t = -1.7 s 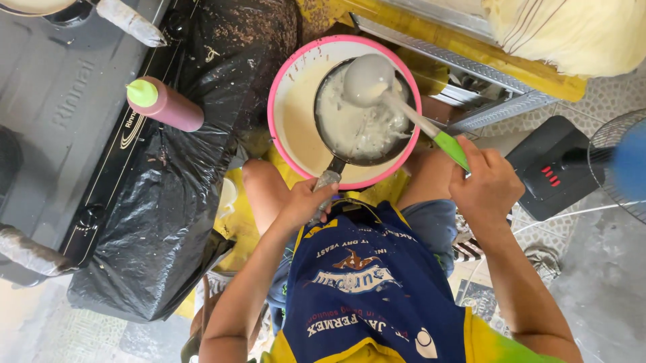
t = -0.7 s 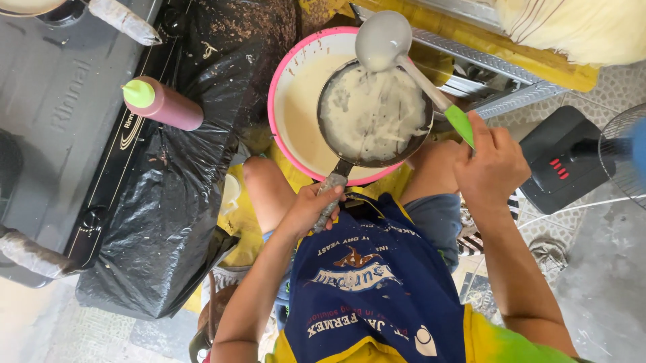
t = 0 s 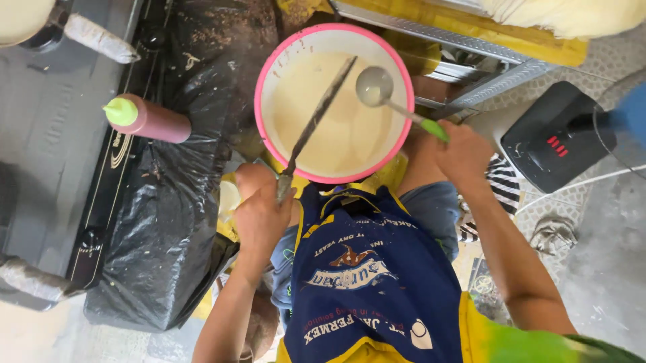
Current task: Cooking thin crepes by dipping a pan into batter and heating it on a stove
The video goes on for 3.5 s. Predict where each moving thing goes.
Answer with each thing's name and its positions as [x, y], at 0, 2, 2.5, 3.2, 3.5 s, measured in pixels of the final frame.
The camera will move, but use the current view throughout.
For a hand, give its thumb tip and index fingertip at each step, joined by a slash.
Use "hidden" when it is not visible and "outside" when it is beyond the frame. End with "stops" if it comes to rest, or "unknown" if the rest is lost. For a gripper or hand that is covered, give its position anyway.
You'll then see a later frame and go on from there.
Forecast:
small black frying pan with wrapped handle: [323, 109] hidden hidden [291, 90] [243, 97]
small black frying pan with wrapped handle: [30, 279] [30, 279] [30, 279] [30, 279] outside
ladle with green handle: [402, 110] [385, 134] stops

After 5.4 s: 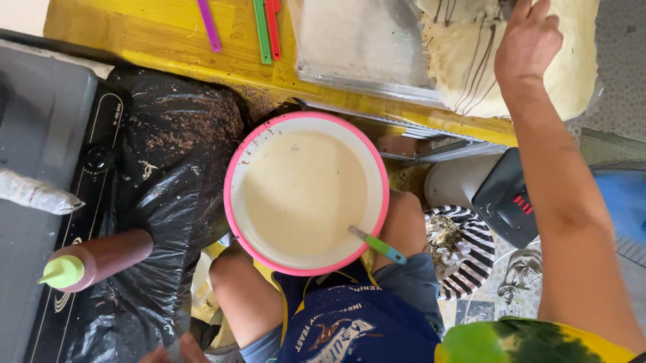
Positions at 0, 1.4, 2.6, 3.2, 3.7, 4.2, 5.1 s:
small black frying pan with wrapped handle: [508, 6] [186, 344] outside [229, 302] [274, 257] [267, 242] [283, 206]
ladle with green handle: [373, 243] [373, 243] hidden [369, 224] [389, 200] [328, 210] [331, 215]
chocolate squeeze bottle with green cap: [99, 259] [281, 292] [119, 257] [106, 279] stops
left hand: [190, 324]/[167, 330] outside outside [266, 344]/outside [259, 296]/[240, 307] [258, 274]/[266, 288] [286, 250]/[301, 262]
right hand: [526, 28]/[531, 1] [266, 308]/[262, 255] [136, 273]/[116, 220] [384, 235]/[393, 235] [440, 218]/[435, 206] [404, 244]/[383, 228] [405, 255]/[386, 243]

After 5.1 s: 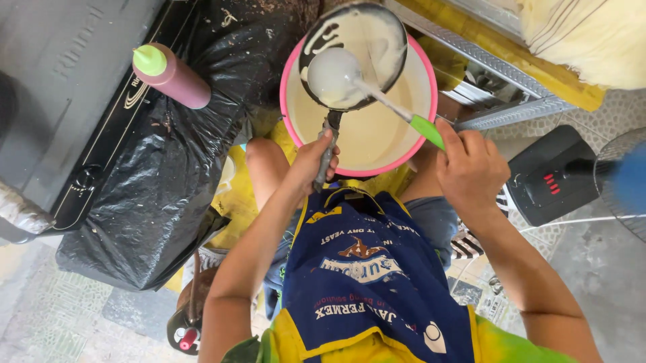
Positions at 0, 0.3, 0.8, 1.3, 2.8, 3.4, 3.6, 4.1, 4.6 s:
small black frying pan with wrapped handle: [353, 56] [372, 108] [382, 98] [370, 108] [377, 106] [372, 113] [362, 116] [327, 84] outside
ladle with green handle: [384, 101] [407, 101] [421, 103] [414, 99] [414, 94] [406, 140] [394, 158] stops
left hand: [326, 129]/[334, 150] [338, 148]/[330, 165] [339, 177]/[336, 186] [327, 172]/[324, 184] [327, 172]/[324, 185] [308, 170]/[284, 176] [303, 164]/[288, 167] [316, 159]/[310, 170] [280, 84]/[287, 99]
right hand: [452, 139]/[439, 120] [455, 148]/[453, 122] [481, 154]/[476, 131] [461, 153]/[464, 127] [457, 151]/[453, 131] [438, 167]/[432, 155] [421, 179]/[415, 169] [401, 166]/[405, 144] outside

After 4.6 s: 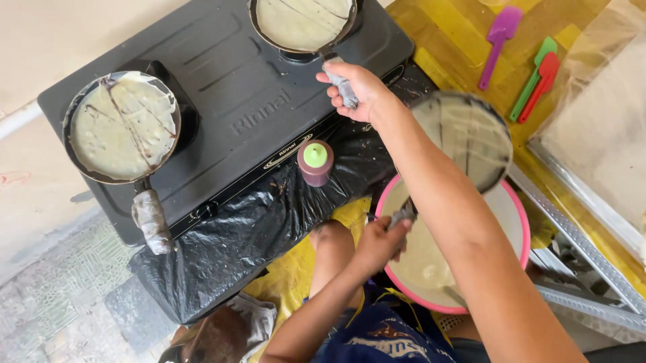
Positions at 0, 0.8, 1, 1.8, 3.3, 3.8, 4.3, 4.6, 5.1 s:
small black frying pan with wrapped handle: [459, 143] [333, 12] [359, 41] stops
small black frying pan with wrapped handle: [303, 18] [628, 161] outside hidden hidden outside outside outside [313, 151]
ladle with green handle: [479, 319] [496, 327] stops
thin crepe with chocolate stripes: [303, 18] [621, 160] outside outside hidden hidden outside stops
left hand: [405, 223]/[403, 234] [328, 85]/[334, 82] [352, 115]/[360, 110] [428, 238]/[435, 235] outside outside outside [593, 219]/[599, 198] [347, 293]/[331, 282]
right hand: [334, 59]/[321, 74] [638, 286]/[602, 248] outside outside unknown

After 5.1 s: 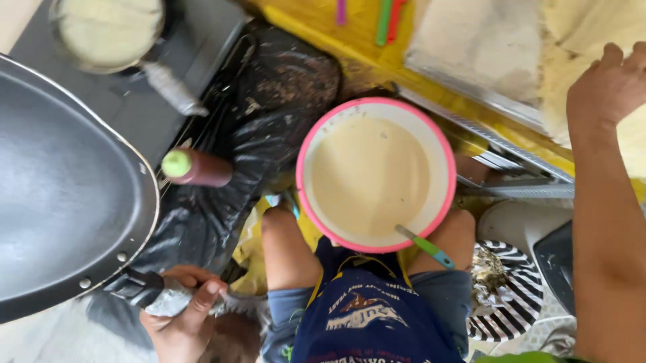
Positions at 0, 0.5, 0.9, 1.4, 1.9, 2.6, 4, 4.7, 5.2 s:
small black frying pan with wrapped handle: [50, 187] [15, 326] [312, 222] [373, 234] [253, 206] [272, 211] [319, 172] [377, 190] [394, 190]
ladle with green handle: [422, 245] [422, 245] [422, 245] [422, 245] [422, 245] [382, 232] [385, 193] [407, 203] [458, 194]
chocolate squeeze bottle with green cap: [197, 167] [194, 159] [387, 242] [453, 252] [347, 189] [199, 184] stops
left hand: [213, 291]/[189, 289] outside/[171, 361] [316, 307]/[313, 317] [358, 310]/[354, 320] [284, 313]/[283, 316] [287, 309]/[271, 306] [302, 232]/[311, 246] [350, 224]/[351, 242] [357, 262]/[351, 269]
right hand: [588, 69]/[591, 51] [188, 174]/[196, 132] [361, 263]/[367, 209] [429, 262]/[447, 221] [331, 207]/[338, 158] [395, 227]/[399, 209] [453, 219]/[439, 200] [463, 243]/[455, 221] [497, 251]/[500, 229]

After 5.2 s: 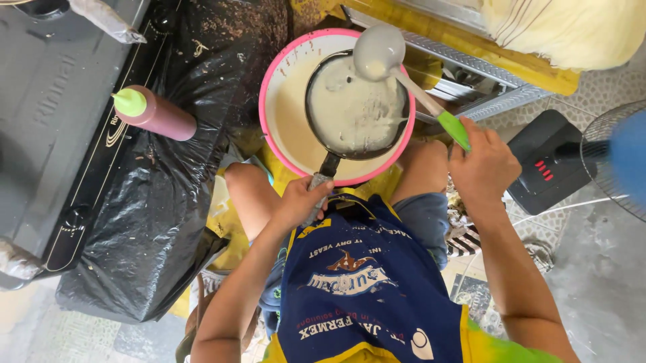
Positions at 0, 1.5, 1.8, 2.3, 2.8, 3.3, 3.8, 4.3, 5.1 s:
small black frying pan with wrapped handle: [16, 260] [16, 260] [16, 260] outside outside [351, 7] outside [402, 33] [24, 226]
small black frying pan with wrapped handle: [357, 106] [345, 119] [327, 111] [270, 130] outside outside hidden hidden outside
ladle with green handle: [416, 91] [390, 164] [397, 168] stops
left hand: [330, 184]/[326, 194] [300, 178]/[297, 178] [312, 184]/[309, 184] [206, 182]/[213, 180] [7, 222]/[38, 221] outside/[16, 258] unknown
right hand: [457, 145]/[458, 121] [392, 168]/[400, 153] [277, 209]/[264, 194] outside outside [428, 113]/[394, 99] [564, 25]/outside outside [199, 138]/[207, 79]

